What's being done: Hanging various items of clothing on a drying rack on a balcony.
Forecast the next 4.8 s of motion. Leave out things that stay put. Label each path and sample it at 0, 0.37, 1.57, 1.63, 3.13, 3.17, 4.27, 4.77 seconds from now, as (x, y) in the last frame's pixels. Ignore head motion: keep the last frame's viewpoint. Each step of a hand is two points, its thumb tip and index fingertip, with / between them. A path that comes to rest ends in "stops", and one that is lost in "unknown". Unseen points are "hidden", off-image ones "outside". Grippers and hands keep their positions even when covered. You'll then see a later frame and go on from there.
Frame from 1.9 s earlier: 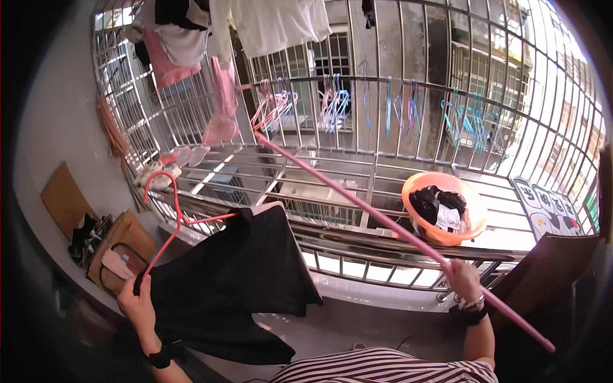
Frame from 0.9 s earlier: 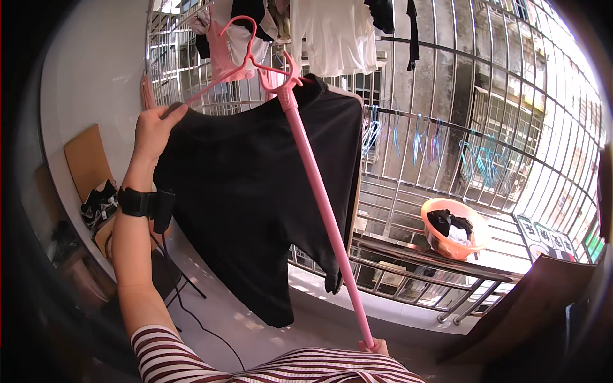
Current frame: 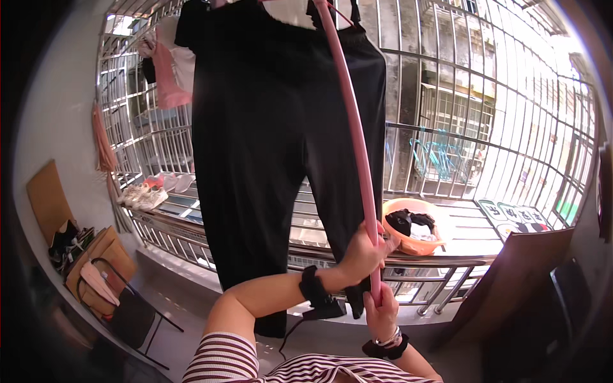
pink clothes pole: (361, 158) (421, 196) (468, 130) (465, 129) (444, 135) (444, 136) (435, 140) (424, 169)
black trousers: (287, 134) (340, 72) (413, 73) (410, 72) (402, 51) (401, 51) (397, 71) (407, 122)
left hand: (397, 241)/(382, 232) (451, 156)/(437, 144) (281, 221)/(274, 179) (270, 218)/(264, 179) (236, 244)/(233, 219) (236, 244)/(233, 219) (248, 244)/(246, 220) (249, 279)/(250, 264)
right hand: (366, 298)/(373, 292) (394, 359)/(385, 352) (478, 172)/(474, 190) (473, 164)/(470, 181) (448, 165)/(444, 180) (447, 165)/(445, 180) (437, 168)/(433, 181) (428, 254)/(421, 267)

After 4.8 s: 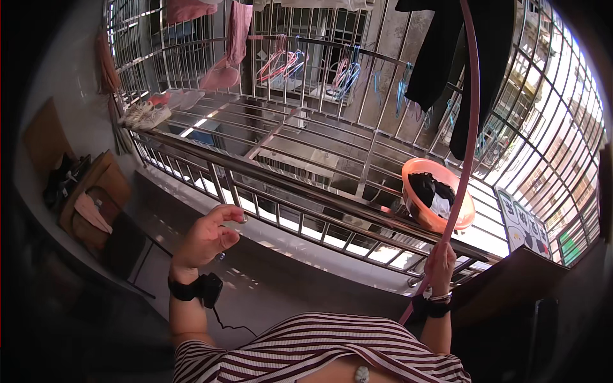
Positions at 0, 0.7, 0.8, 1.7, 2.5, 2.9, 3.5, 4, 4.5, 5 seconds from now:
pink clothes pole: (471, 144) (341, 209) (324, 216) (359, 183) (370, 197) stops
black satin garment: (421, 188) (421, 188) (421, 188) (421, 188) (421, 188) (422, 186) (439, 187) (441, 193) (491, 170) (408, 186)
left hand: (237, 237)/(242, 212) (239, 273)/(239, 265) (236, 274)/(237, 267) (216, 265)/(214, 269) (228, 249)/(224, 251) (231, 260)/(227, 262) (274, 245)/(273, 244) (415, 210)/(421, 194) (419, 218)/(430, 204) (374, 216)/(389, 240)
right hand: (447, 241)/(436, 252) (375, 346)/(381, 353) (373, 340)/(380, 344) (369, 197)/(374, 204) (398, 202)/(404, 197) (429, 196)/(431, 188) (459, 193)/(457, 185) (460, 205)/(459, 198) (533, 193)/(527, 171) (431, 130)/(413, 111)

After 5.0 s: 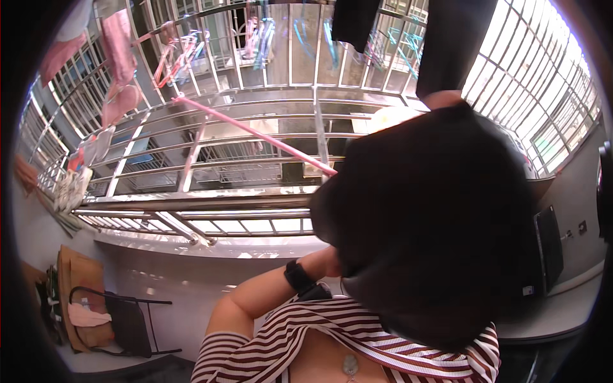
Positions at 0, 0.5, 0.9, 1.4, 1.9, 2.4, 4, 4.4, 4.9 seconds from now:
black satin garment: (421, 220) (188, 299) (125, 293) (133, 264) (191, 186) (392, 160) (415, 135) (421, 131) (437, 147)
left hand: (362, 222)/(387, 238) (146, 291)/(158, 276) (110, 295)/(104, 278) (92, 273)/(94, 256) (156, 261)/(172, 253) (328, 150)/(348, 140) (429, 155)/(421, 132) (404, 130)/(415, 136) (428, 143)/(432, 142)
right hand: (483, 172)/(457, 142) (222, 265)/(201, 256) (247, 81)/(244, 84) (173, 249)/(158, 218) (182, 195)/(175, 184) (412, 164)/(390, 142) (420, 132)/(420, 123) (439, 129)/(441, 113) (451, 135)/(441, 123)

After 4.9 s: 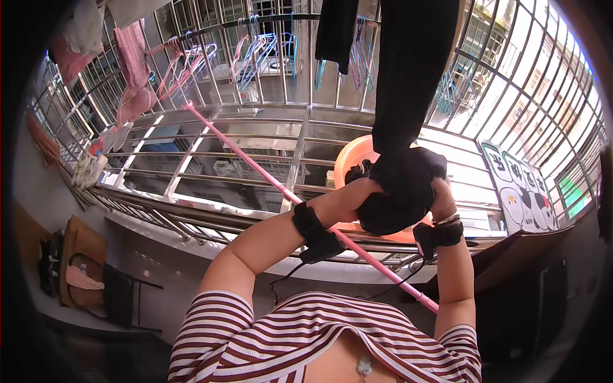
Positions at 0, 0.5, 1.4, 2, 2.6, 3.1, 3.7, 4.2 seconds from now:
black satin garment: (402, 190) (397, 176) (250, 195) (151, 186) (157, 179) (165, 174) (170, 175) (158, 182)
blue hanger: hidden hidden hidden (226, 55) (253, 47) (256, 47) (257, 43) (232, 95)
left hand: (386, 184)/(398, 183) (396, 211)/(393, 187) (219, 205)/(245, 191) (129, 198)/(141, 187) (131, 192)/(141, 181) (139, 188)/(149, 178) (145, 187)/(154, 177) (131, 207)/(139, 189)
right hand: (424, 176)/(415, 159) (403, 162)/(398, 156) (280, 177)/(286, 153) (244, 78)/(246, 79) (255, 68)/(258, 71) (259, 61)/(262, 63) (261, 59)/(264, 60) (251, 113)/(253, 116)

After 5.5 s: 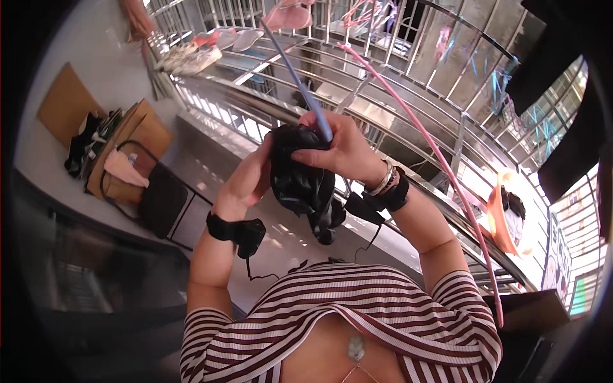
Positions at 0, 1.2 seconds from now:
black satin garment: (305, 180) (217, 195)
blue hanger: (302, 86) (280, 129)
left hand: (268, 144)/(290, 138) (160, 163)/(165, 158)
right hand: (300, 157)/(304, 132) (264, 155)/(266, 149)

